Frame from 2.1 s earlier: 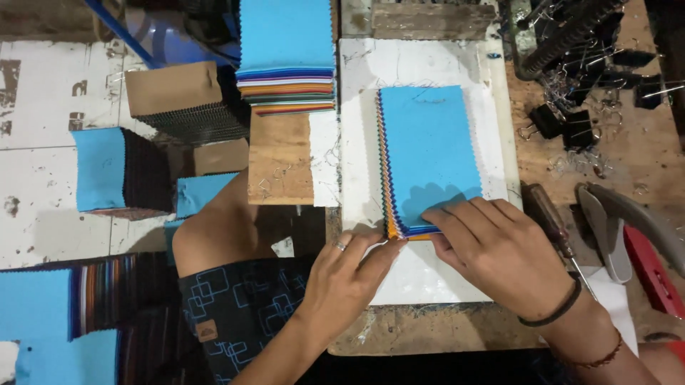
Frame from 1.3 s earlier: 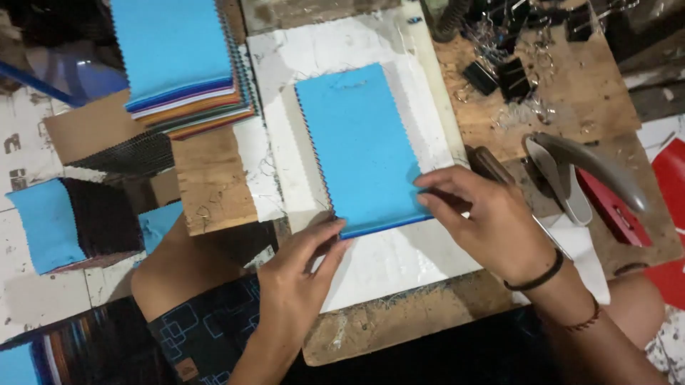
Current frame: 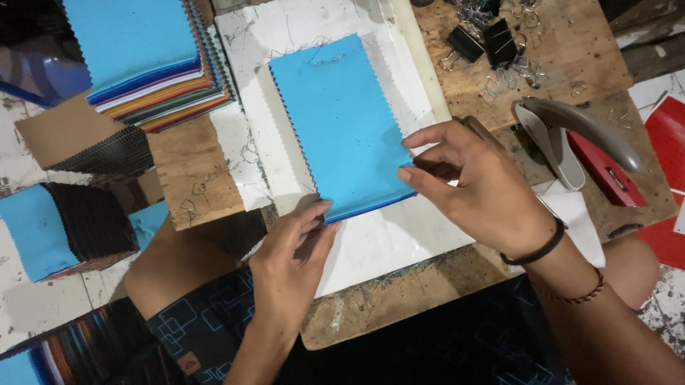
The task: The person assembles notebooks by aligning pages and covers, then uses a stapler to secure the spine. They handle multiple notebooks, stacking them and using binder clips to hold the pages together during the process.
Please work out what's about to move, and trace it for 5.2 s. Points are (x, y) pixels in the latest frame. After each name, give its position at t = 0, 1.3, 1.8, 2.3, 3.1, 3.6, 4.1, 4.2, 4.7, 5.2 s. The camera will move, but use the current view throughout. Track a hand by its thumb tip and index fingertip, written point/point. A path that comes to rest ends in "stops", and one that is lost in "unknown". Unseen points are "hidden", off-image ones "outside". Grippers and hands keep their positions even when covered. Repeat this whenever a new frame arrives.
left hand: (338, 231)/(326, 205) (341, 230)/(331, 204) (342, 227)/(331, 206) (347, 227)/(332, 205) (352, 235)/(326, 197) (229, 81)/(244, 66) (267, 149)/(270, 105) (279, 155)/(282, 106) (275, 110)/(277, 77) (346, 226)/(343, 195)
right hand: (406, 176)/(409, 150) (411, 192)/(401, 177) (417, 184)/(415, 164) (416, 172)/(417, 156) (412, 187)/(422, 145) (387, 41)/(379, 33) (408, 88)/(397, 50) (405, 92)/(389, 59) (404, 86)/(388, 56) (405, 216)/(387, 174)

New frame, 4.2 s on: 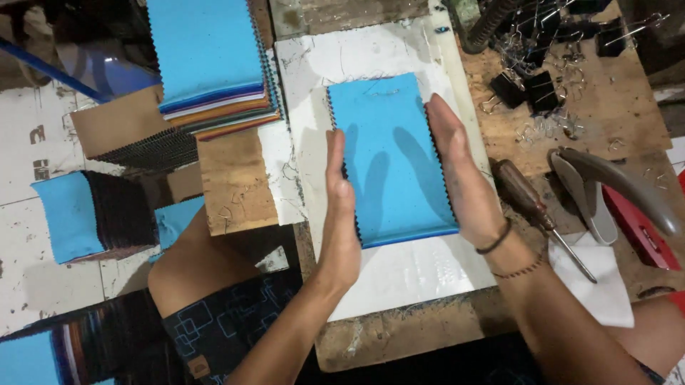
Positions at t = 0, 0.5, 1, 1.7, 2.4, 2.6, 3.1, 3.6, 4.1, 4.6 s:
left hand: (342, 183)/(335, 132) (343, 141)/(334, 105) (377, 252)/(380, 222) (380, 246)/(378, 215) (372, 273)/(370, 253) (374, 269)/(374, 242) (379, 266)/(375, 239) (366, 264)/(360, 231) (356, 259)/(354, 235) (351, 223)/(365, 262)
right hand: (455, 134)/(438, 98) (455, 128)/(437, 96) (437, 250)/(425, 207) (436, 242)/(425, 200) (410, 230)/(405, 209) (409, 227)/(404, 207) (409, 228)/(401, 210) (380, 175)/(377, 141) (393, 233)/(386, 205) (394, 246)/(393, 218)

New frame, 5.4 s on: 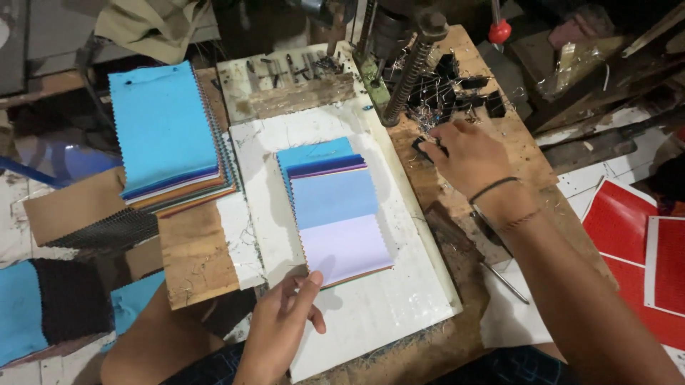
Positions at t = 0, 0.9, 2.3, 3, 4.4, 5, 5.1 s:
black binder clip: (424, 147) (339, 324) (323, 312) (339, 288) (336, 309) stops
left hand: (317, 275)/(326, 286) (338, 307)/(323, 281) (324, 271)/(308, 309) (327, 274)/(309, 304) (316, 225)/(274, 182) (297, 241)/(287, 208) (313, 239)/(281, 200)
right hand: (426, 138)/(439, 143) (349, 331)/(357, 356) (347, 317)/(357, 346) (368, 293)/(363, 329) (374, 197)/(382, 168) (402, 218)/(390, 203) (387, 226)/(382, 196)

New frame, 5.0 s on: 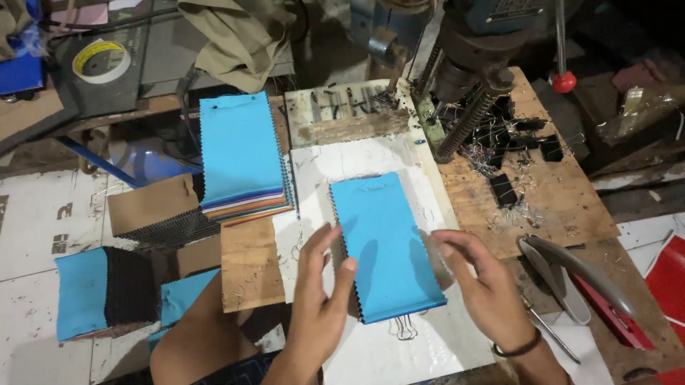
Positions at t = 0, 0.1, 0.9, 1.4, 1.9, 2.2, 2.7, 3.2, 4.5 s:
blue-topped fabric swatch booklet: (385, 246) (385, 246) (386, 269) (389, 273) (384, 284) (388, 286) (386, 325) (365, 316) (354, 303)
grey stapler: (567, 269) (567, 269) (567, 269) (567, 269) (567, 269) (555, 272) (420, 281) (377, 276) (374, 280)
left hand: (348, 262)/(340, 230) (362, 261)/(333, 221) (381, 281)/(334, 243) (371, 245)/(331, 208) (360, 262)/(318, 225) (337, 241)/(333, 218) (333, 272)/(333, 257) (332, 272)/(331, 259) (332, 268)/(331, 267)
right hand: (446, 252)/(435, 235) (431, 258)/(427, 228) (424, 275)/(423, 242) (410, 242)/(415, 211) (408, 251)/(411, 213) (555, 261)/(548, 242) (422, 292)/(401, 257) (380, 297)/(373, 260) (379, 300)/(358, 259)

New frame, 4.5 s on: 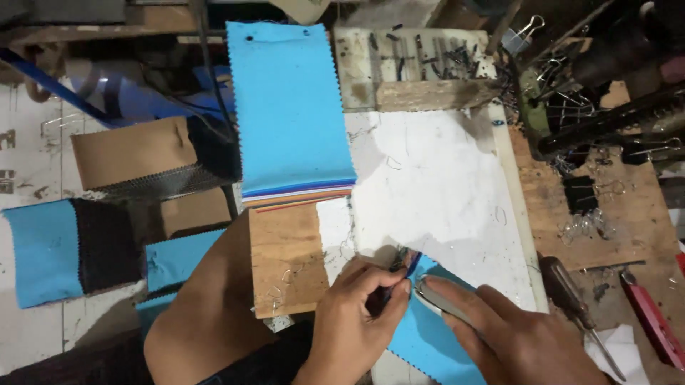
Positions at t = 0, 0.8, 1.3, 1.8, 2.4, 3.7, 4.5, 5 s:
blue-topped fabric swatch booklet: (437, 337) (455, 356) (462, 365) (469, 364) (458, 340) (423, 323) hidden hidden
grey stapler: (447, 302) (455, 322) (471, 344) (475, 319) (452, 308) hidden hidden hidden
right hand: (455, 327)/(430, 274) (452, 328)/(439, 292) (449, 326)/(431, 280) (454, 313)/(432, 276) (445, 324)/(438, 280) (457, 332)/(430, 281) unknown

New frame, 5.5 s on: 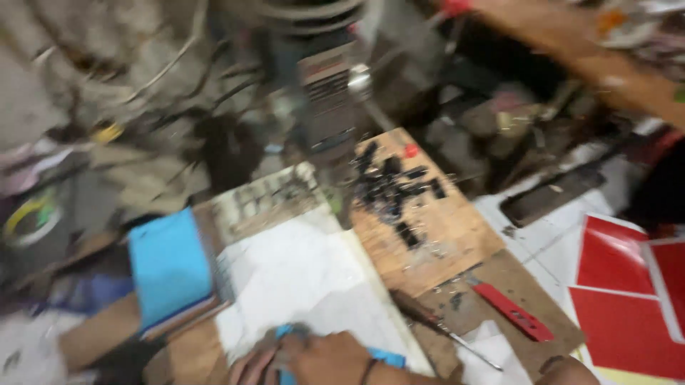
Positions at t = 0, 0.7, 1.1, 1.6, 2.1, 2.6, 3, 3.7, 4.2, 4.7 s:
blue-topped fabric swatch booklet: (321, 358) outside (297, 380) outside outside outside outside outside outside outside
grey stapler: hidden (324, 358) outside (311, 352) (308, 355) (312, 358) (312, 366) (306, 355) (311, 354) (313, 358)
right hand: (299, 364)/(289, 346) (322, 374)/(315, 348) outside (308, 361)/(305, 337) (309, 370)/(306, 337) (299, 350)/(308, 337) (298, 357)/(309, 343) (295, 358)/(305, 343) (309, 362)/(305, 335) (314, 365)/(310, 339)

